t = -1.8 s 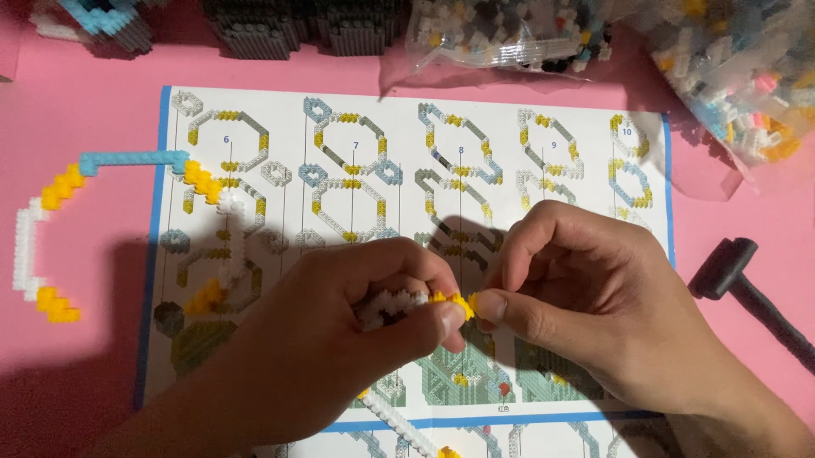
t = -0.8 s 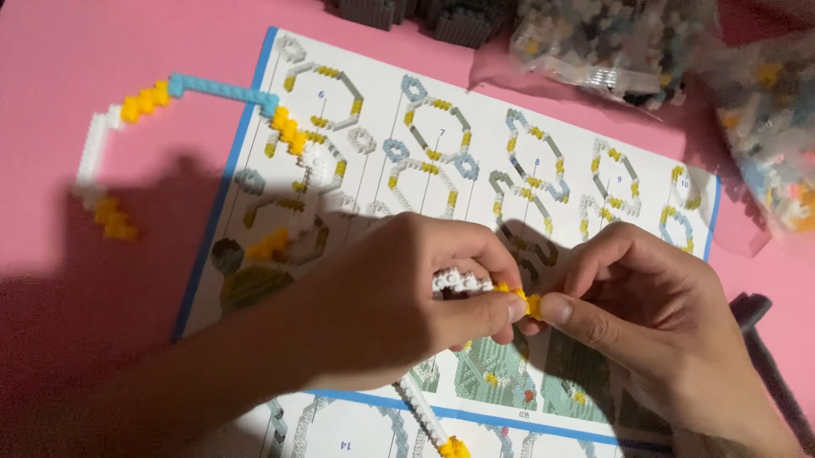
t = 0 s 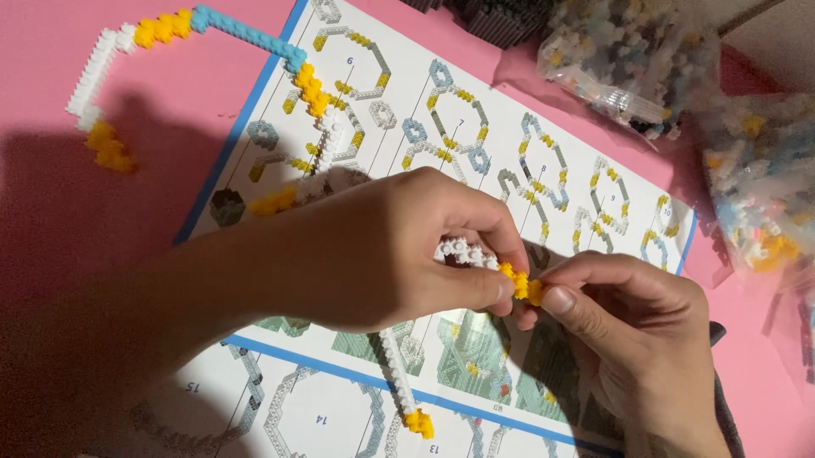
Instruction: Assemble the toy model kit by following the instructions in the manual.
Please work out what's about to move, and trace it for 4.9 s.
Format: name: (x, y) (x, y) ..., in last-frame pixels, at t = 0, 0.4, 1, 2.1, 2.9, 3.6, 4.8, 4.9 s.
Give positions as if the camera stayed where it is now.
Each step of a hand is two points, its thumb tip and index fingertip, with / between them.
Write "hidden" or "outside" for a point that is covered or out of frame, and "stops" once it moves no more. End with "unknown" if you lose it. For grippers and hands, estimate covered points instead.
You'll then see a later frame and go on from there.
left hand: (517, 292)/(522, 306) (518, 284)/(525, 285) (528, 271)/(522, 290) (534, 280)/(507, 315) (536, 281)/(509, 312) (535, 288)/(514, 310) (546, 291)/(527, 310) (545, 291)/(529, 311)
right hand: (546, 298)/(547, 283) (550, 307)/(551, 274) (541, 308)/(543, 279) (542, 308)/(541, 282) (548, 310)/(541, 287) (552, 314)/(546, 295) (554, 317)/(552, 301) (553, 317)/(550, 302)

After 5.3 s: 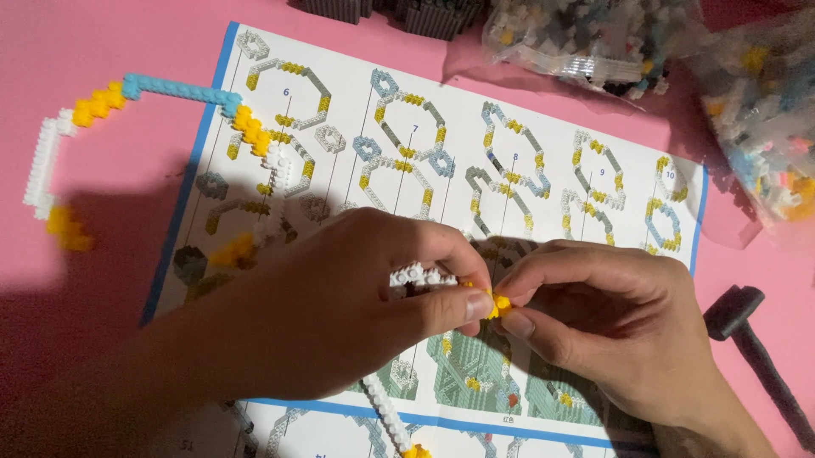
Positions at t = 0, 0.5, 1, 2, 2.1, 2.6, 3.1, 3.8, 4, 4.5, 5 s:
white and yellow curved block strip: (400, 277) (400, 278) (399, 278) (401, 277) (400, 277) (400, 279) (406, 281) (412, 285) stops
small yellow block: (502, 304) (503, 305) (502, 305) (502, 303) (502, 303) (503, 305) (506, 306) (512, 310) (511, 309) (521, 303) (523, 306)
left hand: (485, 297)/(485, 315) (483, 298)/(481, 320) (485, 300)/(483, 320) (485, 298)/(487, 315) (485, 297)/(487, 316) (487, 296)/(485, 319) (488, 302)/(485, 323) (500, 305)/(496, 333) (498, 306)/(490, 340) (502, 304)/(498, 323) (504, 305)/(507, 319)
right hand: (508, 319)/(503, 302) (512, 318)/(503, 304) (511, 321)/(506, 304) (511, 320)/(506, 303) (512, 320)/(506, 303) (514, 320)/(507, 305) (513, 321)/(505, 303) (520, 322)/(511, 307) (515, 321)/(507, 309) (527, 314)/(519, 305) (530, 315)/(520, 306)

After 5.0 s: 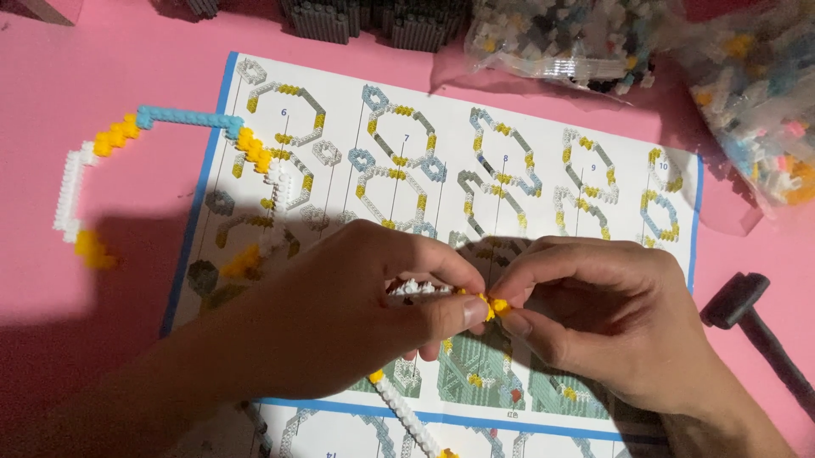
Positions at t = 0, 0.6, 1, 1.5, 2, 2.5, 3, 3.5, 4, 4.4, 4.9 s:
white and yellow curved block strip: (399, 291) (377, 368) (386, 371) (370, 354) (362, 351) (374, 370) (370, 370) (372, 368) (368, 369) (395, 364) (387, 384)
small yellow block: (500, 305) (503, 302) (502, 300) (528, 281) (515, 284) (501, 288) (499, 289) (499, 293) (518, 295) (535, 295) (515, 311)
left hand: (478, 306)/(489, 319) (480, 309)/(484, 328) (481, 313)/(478, 315) (469, 288)/(464, 278) (460, 297)/(468, 271) (463, 291)/(454, 289) (454, 299)/(450, 280) (455, 304)/(457, 282) (454, 297)/(462, 283) (473, 307)/(485, 283) (480, 326)/(488, 315)
right hand: (508, 314)/(497, 306) (512, 311)/(501, 303) (516, 310)/(502, 295) (531, 297)/(525, 283) (522, 306)/(487, 282) (505, 312)/(501, 276) (518, 317)/(499, 270) (509, 318)/(510, 277) (525, 317)/(521, 292) (540, 323)/(544, 297) (529, 330)/(518, 307)

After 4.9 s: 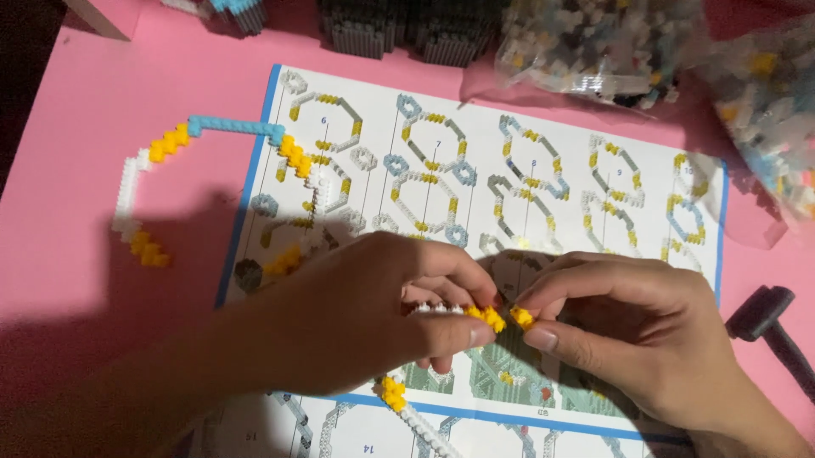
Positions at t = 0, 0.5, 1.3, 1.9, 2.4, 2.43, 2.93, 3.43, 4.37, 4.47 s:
white and yellow curved block strip: (392, 388) (391, 385) (385, 389) (383, 394) (382, 398) (381, 397) (381, 393) (381, 396) (389, 372) (391, 370)
small yellow block: (521, 317) (515, 324) (516, 327) (514, 329) (511, 328) (511, 328) (511, 326) (515, 337) (509, 303) (508, 301)
black toy hammer: (779, 343) (779, 343) (779, 343) (779, 343) (779, 343) (779, 343) (779, 343) (779, 343) (800, 313) outside
left hand: (485, 331)/(494, 320) (482, 327)/(491, 323) (484, 321)/(487, 339) (483, 323)/(482, 346) (479, 321)/(481, 347) (479, 321)/(483, 346) (482, 323)/(485, 348) (498, 331)/(490, 349) (458, 312)/(456, 291) (453, 308)/(459, 287)
right hand: (534, 335)/(524, 312) (522, 341)/(511, 319) (514, 343)/(504, 329) (510, 343)/(503, 330) (506, 342)/(503, 330) (505, 342)/(502, 331) (508, 346)/(501, 326) (510, 357)/(508, 331) outside outside

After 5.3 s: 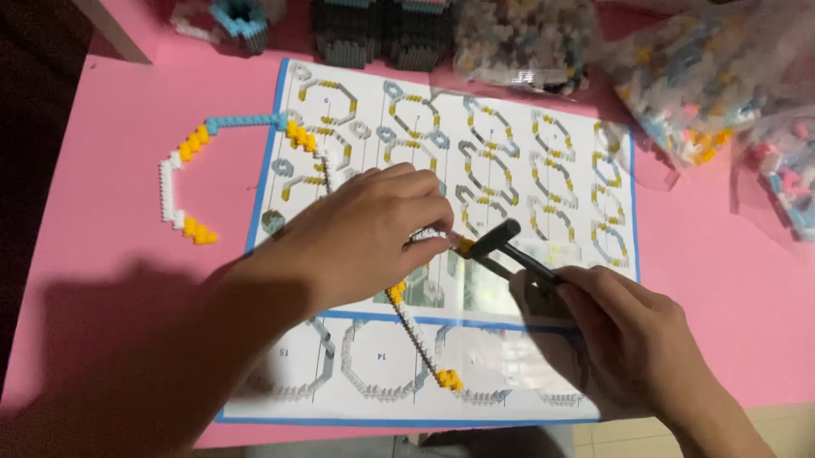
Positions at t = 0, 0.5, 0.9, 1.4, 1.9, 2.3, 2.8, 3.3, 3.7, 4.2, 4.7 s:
white and yellow curved block strip: (396, 293) (395, 290) (432, 306) (428, 322) (415, 352) (394, 354) stops
small yellow block: (483, 249) (488, 250) (527, 267) (509, 258) (494, 264) (483, 268) (469, 273) stops
black toy hammer: (520, 256) (594, 205) (554, 206) (546, 211) (546, 211) (546, 211) (546, 211) (533, 211) (509, 270) (508, 272) (535, 205)
left hand: (447, 247)/(443, 235) (448, 243)/(451, 230) (479, 266)/(464, 250) (471, 277)/(458, 258) (413, 180)/(410, 199) (382, 137)/(370, 167) (324, 63)/(297, 122) (336, 76)/(273, 133) (295, 51)/(256, 131) (293, 54)/(246, 134) (403, 173)/(381, 202)
right hand: (553, 307)/(556, 279) (651, 241)/(635, 242) (592, 223)/(578, 202) (512, 265)/(522, 279) (485, 286)/(503, 308) (464, 283)/(448, 277) (582, 158)/(568, 162) (535, 234)/(546, 212) (541, 284)/(527, 275) (537, 287)/(527, 281) (547, 224)/(541, 203)

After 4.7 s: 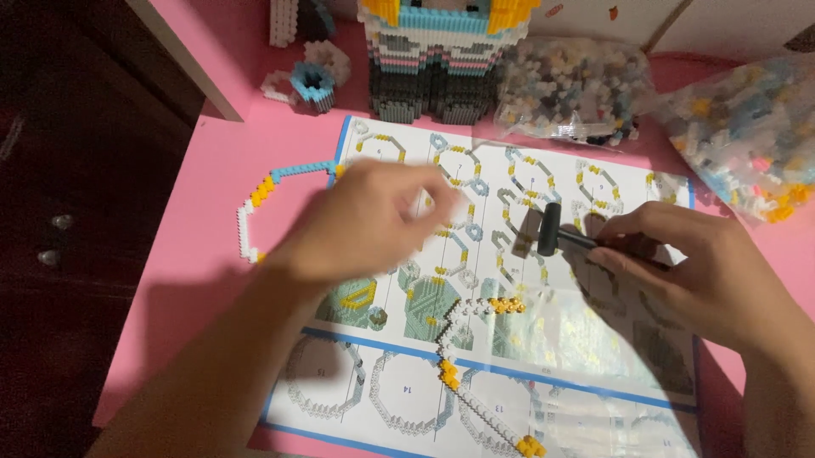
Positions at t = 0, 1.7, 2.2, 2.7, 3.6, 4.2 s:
white and yellow curved block strip: (448, 370) (430, 340) (434, 352) (425, 349) (422, 349) (428, 343)
small yellow block: (520, 305) (523, 311) (527, 322) (514, 315) (513, 301) (510, 289)
black toy hammer: (583, 243) (602, 262) stops
left hand: (458, 208)/(437, 232) (491, 306)/(494, 294) (494, 320)/(490, 310) (473, 310)/(475, 304) (505, 302)/(504, 277) (503, 295)/(509, 284)

